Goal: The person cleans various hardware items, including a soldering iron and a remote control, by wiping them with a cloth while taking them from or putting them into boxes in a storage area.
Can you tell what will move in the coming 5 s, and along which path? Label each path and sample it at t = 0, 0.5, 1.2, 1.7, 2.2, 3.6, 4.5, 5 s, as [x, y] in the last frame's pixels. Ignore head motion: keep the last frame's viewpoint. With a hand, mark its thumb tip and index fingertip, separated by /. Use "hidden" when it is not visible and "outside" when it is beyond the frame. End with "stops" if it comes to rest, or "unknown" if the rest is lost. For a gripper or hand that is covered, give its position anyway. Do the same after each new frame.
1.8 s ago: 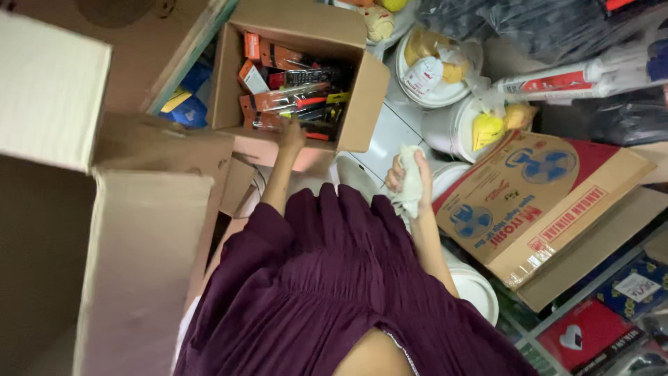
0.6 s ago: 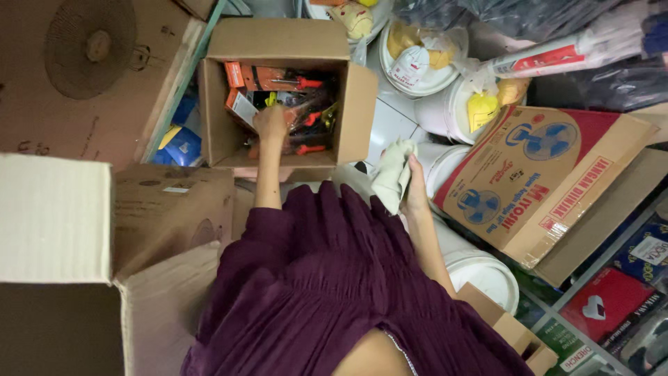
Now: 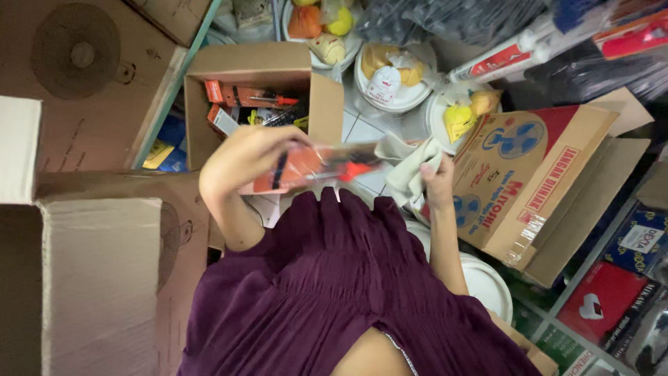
white cloth: [408, 167] [421, 190] [471, 163] [468, 161] [497, 113] [443, 137] [413, 188] [452, 186]
soldering iron in orange blister pack: [313, 167] [382, 192] [423, 134] [440, 130] [427, 161] [419, 132] [361, 97] [379, 107]
left hand: [293, 147]/[304, 142] [379, 154]/[394, 145] [403, 138]/[436, 126] [428, 154]/[437, 136] [422, 161]/[434, 164] [401, 147]/[414, 147] [328, 124]/[369, 79] [337, 117]/[393, 76]
right hand: [421, 166]/[415, 141] [406, 199]/[414, 166] [460, 156]/[475, 146] [451, 169]/[480, 141] [498, 102]/[511, 96] [457, 135]/[475, 116] [417, 196]/[430, 176] [459, 183]/[460, 166]

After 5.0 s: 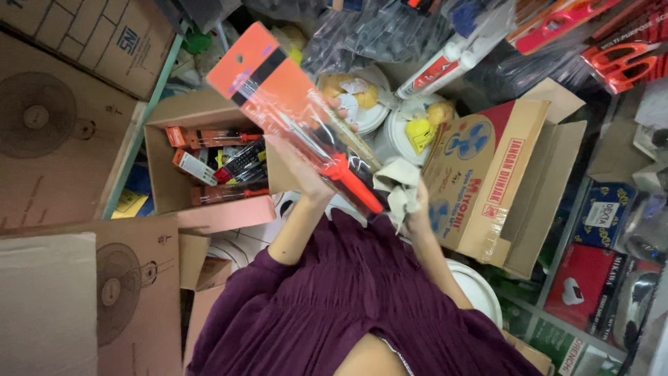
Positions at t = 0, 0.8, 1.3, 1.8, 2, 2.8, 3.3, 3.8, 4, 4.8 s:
white cloth: [399, 188] [413, 175] [415, 176] [426, 165] [424, 162] [377, 210] [357, 186] [398, 104] [420, 54] [342, 162]
soldering iron in orange blister pack: [297, 123] [296, 135] [292, 135] [293, 133] [301, 130] [316, 112] [363, 129] [375, 180] [375, 176] [365, 148]
left hand: [260, 138]/[309, 95] [266, 161]/[310, 106] [250, 158]/[286, 109] [253, 145]/[293, 103] [267, 143]/[313, 102] [305, 134]/[334, 100] [362, 160]/[369, 138] [371, 167]/[381, 149] [368, 161]/[385, 143] [349, 154]/[358, 151]
right hand: [404, 184]/[403, 168] [403, 183]/[397, 171] [404, 180]/[393, 170] [419, 175]/[400, 164] [421, 171]/[399, 163] [382, 214]/[399, 177] [359, 195]/[385, 145] [398, 110]/[419, 85] [433, 77]/[432, 69] [351, 167]/[366, 134]

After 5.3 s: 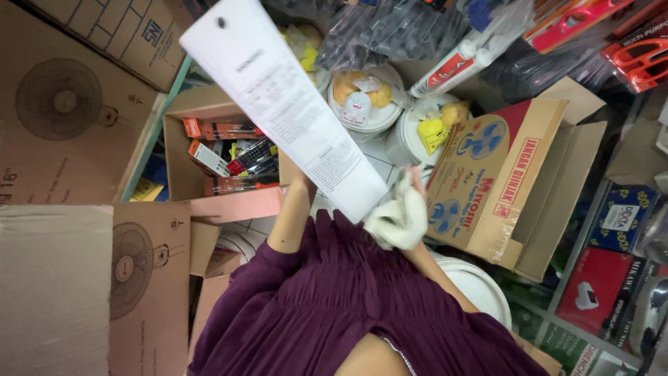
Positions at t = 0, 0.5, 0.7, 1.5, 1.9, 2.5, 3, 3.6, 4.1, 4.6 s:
white cloth: [399, 215] [406, 167] [428, 152] [411, 123] [478, 96] [386, 170] [459, 141] [517, 107] [455, 121] [503, 18]
soldering iron in orange blister pack: [287, 110] [307, 121] [292, 122] [387, 184] [379, 159] [400, 127] [382, 128] [395, 153] [420, 112] [442, 36]
left hand: [304, 127]/[306, 113] [321, 148]/[326, 130] [328, 145]/[321, 132] [367, 166]/[391, 150] [354, 145]/[379, 143] [383, 160]/[378, 123] [390, 169]/[376, 119] [385, 187]/[385, 137] [434, 116]/[436, 60] [493, 6]/outside
right hand: [388, 197]/[399, 174] [402, 173]/[401, 162] [437, 156]/[437, 141] [419, 133]/[449, 89] [472, 123]/[492, 95] [387, 169]/[405, 143] [460, 154]/[475, 137] [505, 112]/[538, 111] [476, 60]/[480, 46] outside

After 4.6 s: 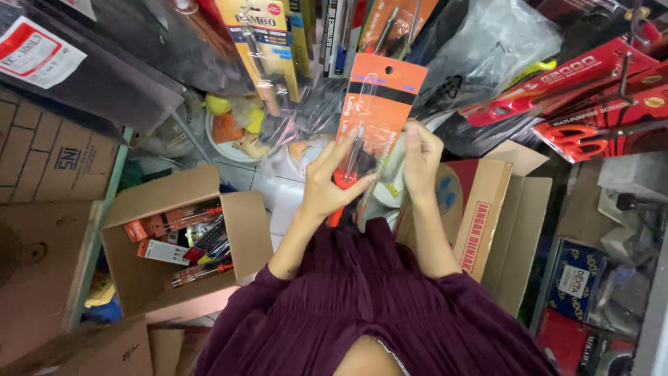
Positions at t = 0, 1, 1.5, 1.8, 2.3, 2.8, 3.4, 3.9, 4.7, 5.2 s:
white cloth: [391, 178] [372, 100] [400, 39] [378, 51] [381, 51] [359, 133] [260, 218] [208, 290] [209, 288] [204, 287]
soldering iron in orange blister pack: [371, 134] [370, 114] [387, 61] [390, 42] [395, 38] [366, 68] stops
soldering iron in orange blister pack: [183, 217] [183, 217] [183, 217] [183, 217] [183, 217] [183, 217] [183, 217] [183, 217] [197, 214] [187, 215]
left hand: [374, 181]/[353, 130] [354, 114]/[347, 70] [369, 64]/[363, 18] [376, 44]/outside [384, 40]/outside [339, 108]/[339, 81] [242, 218]/[247, 208] [146, 250]/[131, 242] [110, 217]/[110, 216] [106, 228]/[102, 225]
right hand: [413, 131]/[397, 134] [388, 68]/[383, 79] [387, 38]/[418, 15] [384, 44]/outside [383, 47]/[410, 2] [367, 141]/[391, 111] [252, 219]/[250, 207] [206, 283]/[211, 274] stops

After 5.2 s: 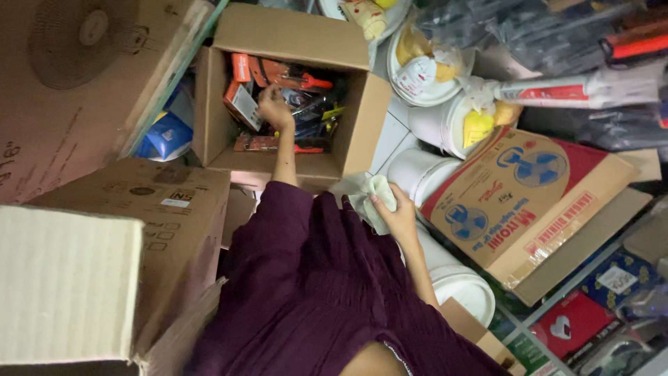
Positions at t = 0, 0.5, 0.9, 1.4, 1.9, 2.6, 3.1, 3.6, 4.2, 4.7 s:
white cloth: [367, 198] [372, 195] [457, 185] [474, 189] [466, 208] [610, 208] [541, 173] [614, 207] [598, 145] [512, 167]
soldering iron in orange blister pack: [293, 77] [304, 68] [367, 88] [413, 120] [373, 86] [433, 147] [412, 149] [417, 141] [416, 159] [432, 101]
left hand: [276, 77]/[272, 72] [305, 83]/[303, 75] [376, 115]/[372, 114] [446, 171]/[450, 160] [389, 139]/[418, 139] [469, 213]/[466, 207] [459, 199]/[450, 197] [456, 189]/[441, 189] [459, 211]/[472, 178] [456, 189]/[468, 147]
right hand: [372, 197]/[379, 185] [383, 195]/[390, 183] [471, 198]/[477, 167] [475, 189]/[467, 177] [473, 209]/[477, 189] [603, 202]/[654, 181] [544, 162]/[548, 158] [613, 216]/[638, 182] [630, 156]/[643, 147] [483, 175]/[536, 157]

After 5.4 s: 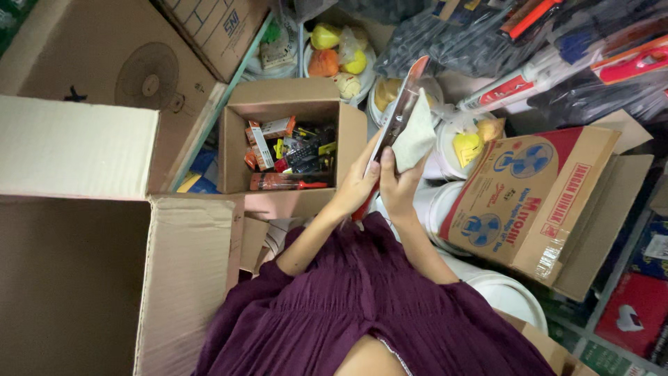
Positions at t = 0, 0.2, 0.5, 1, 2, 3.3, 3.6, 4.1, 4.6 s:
white cloth: [414, 134] [420, 130] [411, 139] [382, 170] [366, 168] [382, 176] [407, 161] [418, 173] [411, 189]
soldering iron in orange blister pack: [391, 127] [395, 126] [383, 128] [327, 108] [341, 101] [305, 86] [305, 93] [330, 106] [329, 116]
left hand: [379, 161]/[384, 129] [378, 165]/[384, 132] [367, 155]/[375, 134] [318, 134]/[338, 121] [328, 132]/[353, 114] [303, 120]/[334, 89] [284, 111]/[334, 81] [309, 123]/[363, 98] [325, 145]/[381, 112]
right hand: [389, 154]/[420, 132] [401, 142]/[425, 122] [423, 151]/[428, 128] [388, 179]/[383, 175] [367, 179]/[369, 144] [369, 189]/[367, 181] [406, 175]/[411, 162] [421, 185]/[415, 173] [410, 152]/[391, 150]

